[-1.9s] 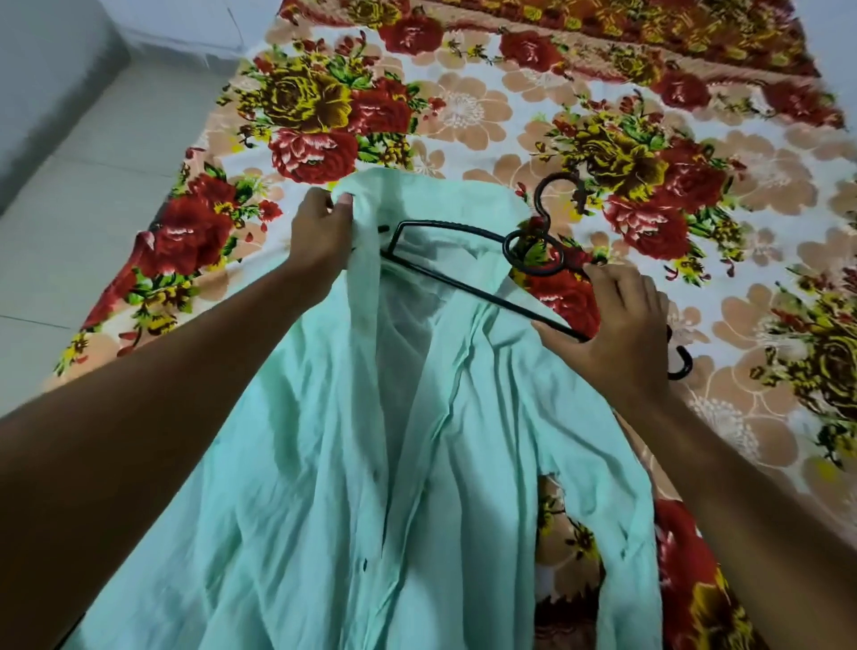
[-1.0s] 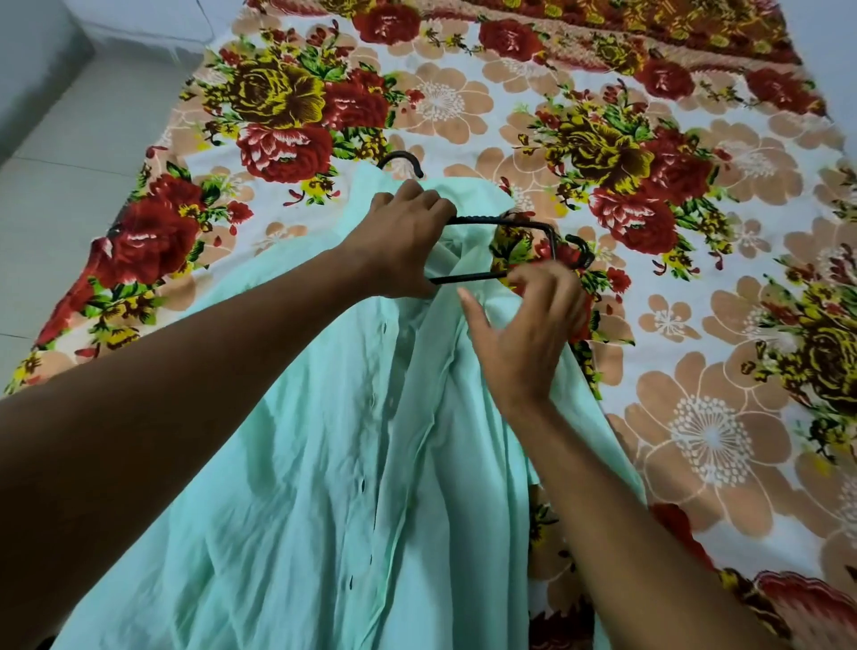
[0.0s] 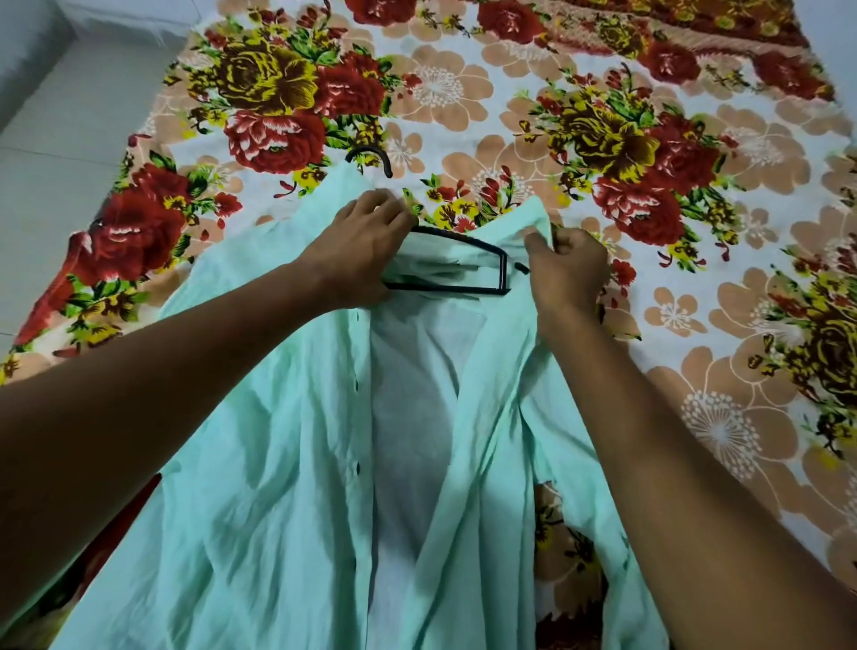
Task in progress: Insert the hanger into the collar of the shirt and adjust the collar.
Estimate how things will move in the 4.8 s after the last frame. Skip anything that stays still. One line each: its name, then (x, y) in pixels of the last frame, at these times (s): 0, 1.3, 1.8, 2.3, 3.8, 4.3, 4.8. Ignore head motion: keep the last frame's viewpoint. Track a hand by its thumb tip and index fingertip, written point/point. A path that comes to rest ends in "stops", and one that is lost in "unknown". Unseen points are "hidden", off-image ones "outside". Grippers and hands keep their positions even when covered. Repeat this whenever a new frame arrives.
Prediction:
mint green button-up shirt: (382, 456) (331, 503) (316, 540) (316, 573) (310, 612) (323, 598) (324, 604)
left hand: (381, 295)/(404, 220) (337, 633)/(344, 581) outside outside outside outside outside
right hand: (534, 227)/(537, 237) outside/(374, 642) outside outside outside outside outside

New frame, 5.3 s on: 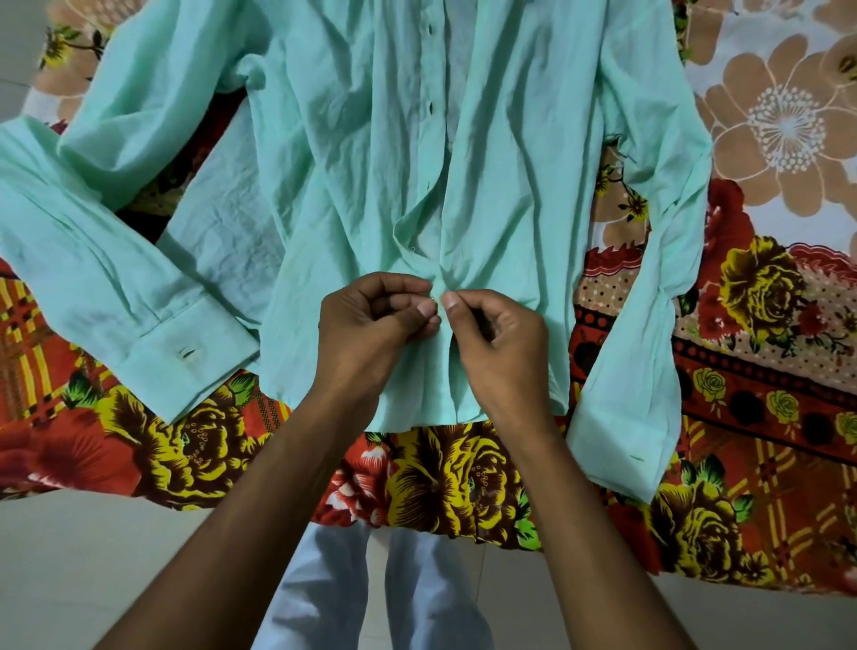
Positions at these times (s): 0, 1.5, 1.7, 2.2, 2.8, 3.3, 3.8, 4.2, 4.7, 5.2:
mint green button-up shirt: (422, 134) (421, 146) (424, 146) (422, 144) (425, 146) (425, 147) (430, 150) (432, 151) (437, 156) (439, 160)
left hand: (426, 311)/(424, 293) (417, 254)/(418, 241) (411, 254)/(426, 244) (431, 251)/(427, 255) (438, 197)/(415, 195) (415, 183)/(420, 192) (418, 168)/(422, 172) (424, 167)/(431, 174) (431, 180)/(435, 190) (438, 95)/(427, 102)
right hand: (453, 297)/(446, 296) (440, 226)/(433, 226) (439, 231)/(434, 231) (451, 237)/(441, 238) (461, 175)/(458, 182) (456, 158)/(454, 168) (443, 155)/(439, 158) (448, 162)/(442, 160) (444, 176)/(448, 190) (453, 84)/(451, 92)

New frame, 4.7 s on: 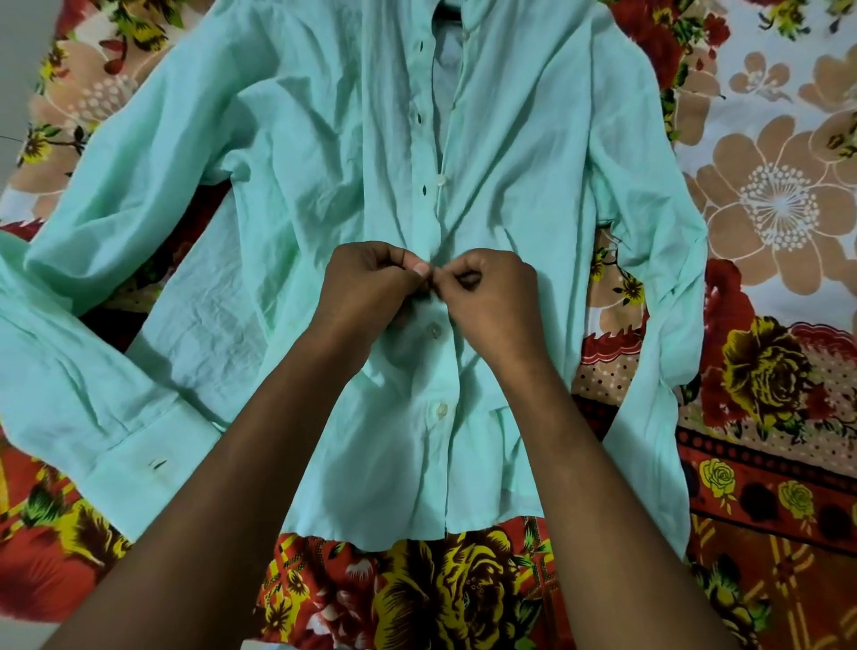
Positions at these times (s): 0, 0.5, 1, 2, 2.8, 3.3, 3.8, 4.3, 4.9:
left hand: (419, 271)/(423, 281) (426, 186)/(415, 190) (429, 185)/(402, 190) (415, 188)/(432, 179) (417, 178)/(425, 177) (412, 174)/(422, 172) (420, 169)/(426, 175) (426, 171)/(422, 177) (424, 153)/(410, 184)
right hand: (432, 267)/(437, 280) (442, 172)/(439, 180) (447, 186)/(442, 183) (443, 173)/(444, 168) (442, 163)/(435, 167) (442, 151)/(436, 161) (438, 173)/(433, 173) (446, 174)/(439, 167) (449, 162)/(458, 164)

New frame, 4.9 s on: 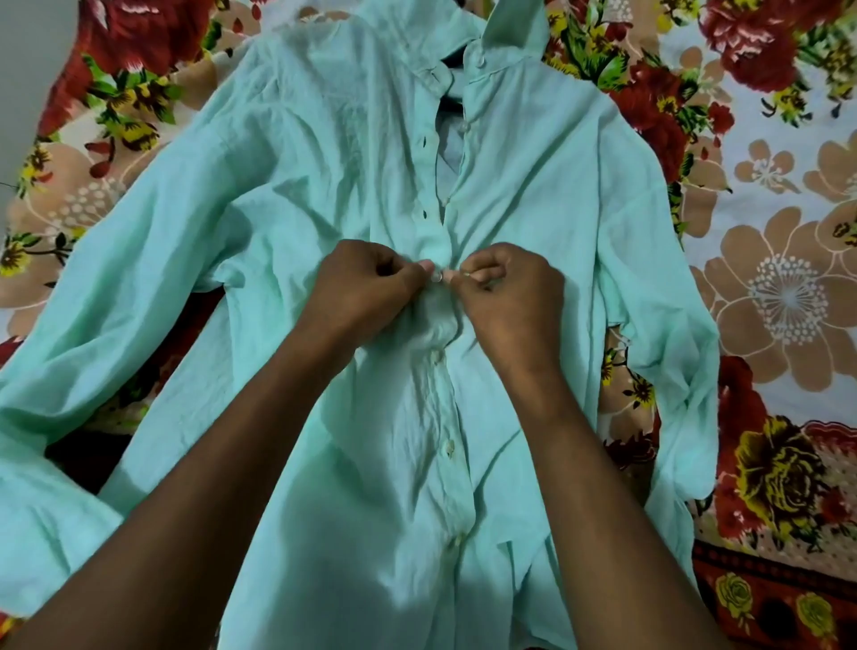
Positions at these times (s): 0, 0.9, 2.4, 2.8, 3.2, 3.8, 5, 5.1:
mint green button-up shirt: (428, 359) (429, 348) (433, 350) (433, 346) stops
left hand: (427, 261)/(413, 290) (414, 188)/(419, 196) (424, 208)/(402, 184) (423, 175)/(416, 163) (426, 134)/(407, 129) (436, 122)/(442, 134) (437, 133)/(441, 131) (448, 129)/(439, 141)
right hand: (453, 268)/(463, 271) (454, 181)/(447, 185) (454, 191)/(448, 196) (452, 161)/(466, 179) (447, 117)/(452, 129) (455, 114)/(446, 125) (455, 124)/(457, 138) (454, 127)/(459, 144)

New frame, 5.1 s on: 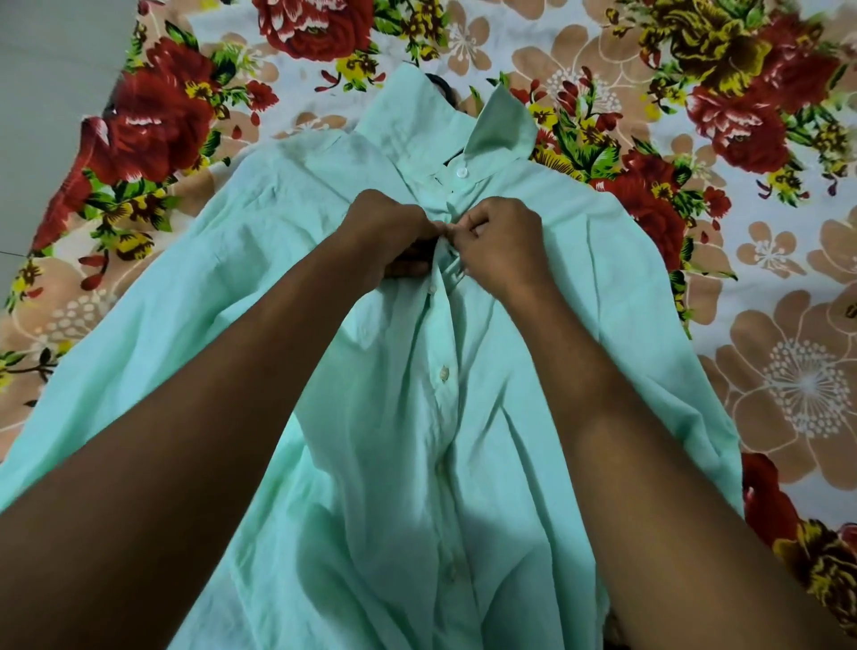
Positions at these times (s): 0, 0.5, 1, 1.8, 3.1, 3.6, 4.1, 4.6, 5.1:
mint green button-up shirt: (431, 440) (433, 432) (433, 429) (433, 427) (433, 424) (435, 432) (432, 496) (368, 534) (367, 580)
left hand: (443, 227)/(433, 236) (447, 187)/(427, 178) (441, 185)/(438, 168) (428, 175)/(413, 176) (440, 185)/(445, 184) (434, 186)/(430, 191) (208, 336)/(226, 312) outside outside
right hand: (449, 223)/(453, 238) (448, 172)/(457, 173) (497, 163)/(502, 165) (460, 165)/(458, 161) (458, 170)/(452, 173) (465, 175)/(467, 177) (265, 342)/(251, 304) outside outside

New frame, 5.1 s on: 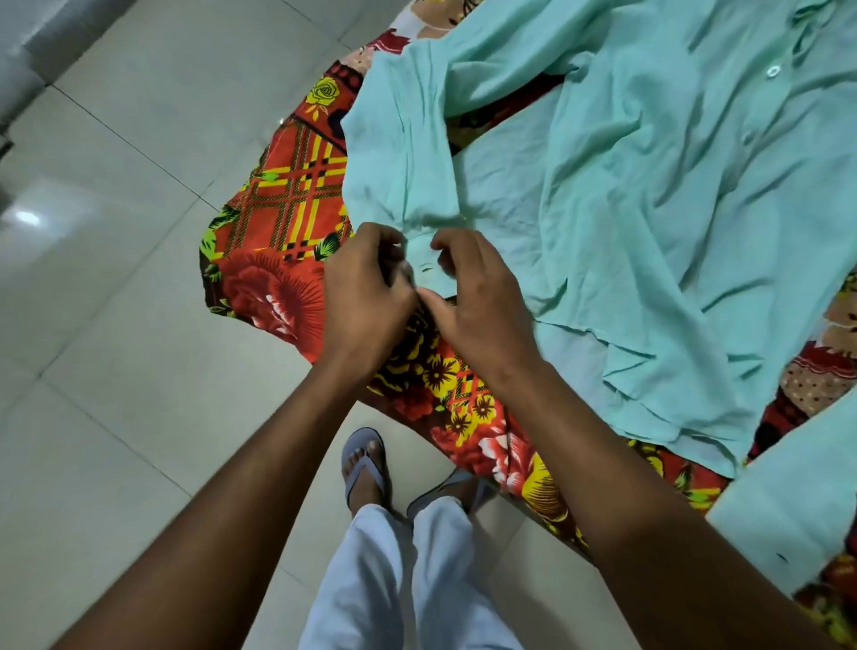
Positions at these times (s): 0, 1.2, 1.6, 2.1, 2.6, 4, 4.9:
mint green button-up shirt: (683, 201) (678, 204) (666, 206) (664, 201) (689, 194) (701, 185) (712, 206)
left hand: (396, 265)/(399, 241) (412, 264)/(415, 265) (404, 278)/(389, 248) (413, 263)/(379, 247) (432, 275)/(404, 272) (794, 549)/(778, 533) (796, 545)/(776, 539)
right hand: (418, 288)/(436, 254) (434, 264)/(429, 258) (434, 268)/(428, 265) (421, 267)/(429, 268) (423, 255)/(446, 274) (792, 548)/(824, 542) (783, 563)/(792, 563)

